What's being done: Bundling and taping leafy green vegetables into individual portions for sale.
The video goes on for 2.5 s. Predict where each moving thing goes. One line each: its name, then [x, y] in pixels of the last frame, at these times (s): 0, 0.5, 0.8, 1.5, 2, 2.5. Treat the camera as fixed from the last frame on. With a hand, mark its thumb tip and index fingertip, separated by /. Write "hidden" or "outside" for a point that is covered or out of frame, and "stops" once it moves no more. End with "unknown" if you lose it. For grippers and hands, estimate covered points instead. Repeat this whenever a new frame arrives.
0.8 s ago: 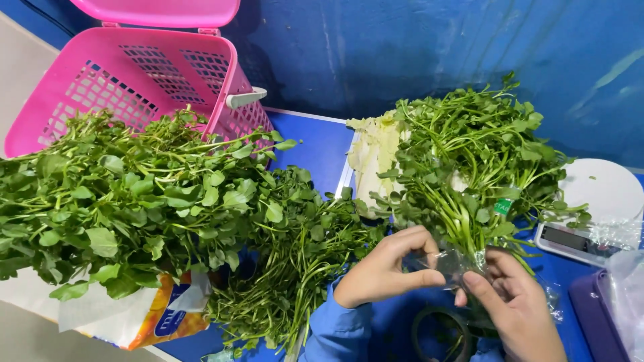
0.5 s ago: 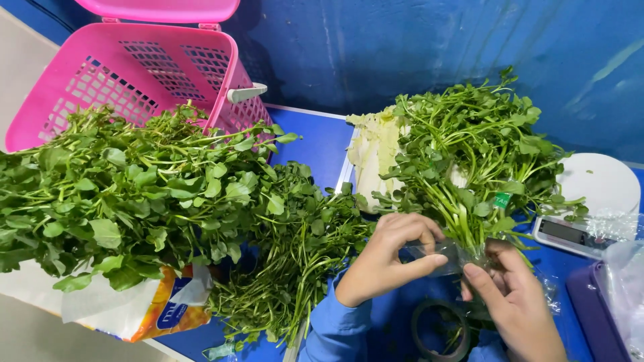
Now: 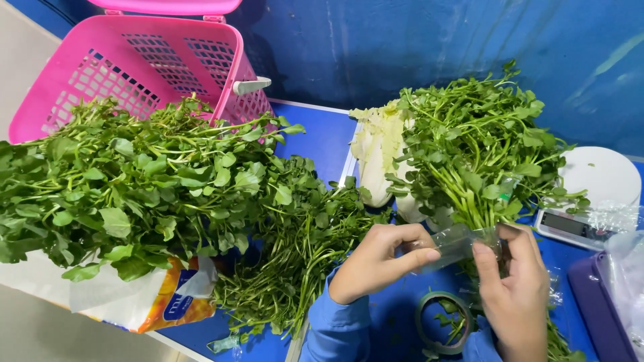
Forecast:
bunch of watercress: [477, 209] [489, 197] [476, 211] [460, 218] [451, 216] [443, 209]
clear plastic strip: [459, 244] [458, 236] [444, 235] [451, 244] [456, 240] [460, 240]
left hand: [439, 252]/[430, 262] [432, 251]/[430, 253] [380, 240]/[420, 193] [447, 251]/[438, 230] [456, 250]/[429, 246] [458, 245]/[427, 256]
right hand: [483, 243]/[487, 235] [489, 233]/[510, 219] [489, 245]/[493, 227] [477, 257]/[486, 234] [469, 254]/[475, 232] [468, 259]/[459, 227]

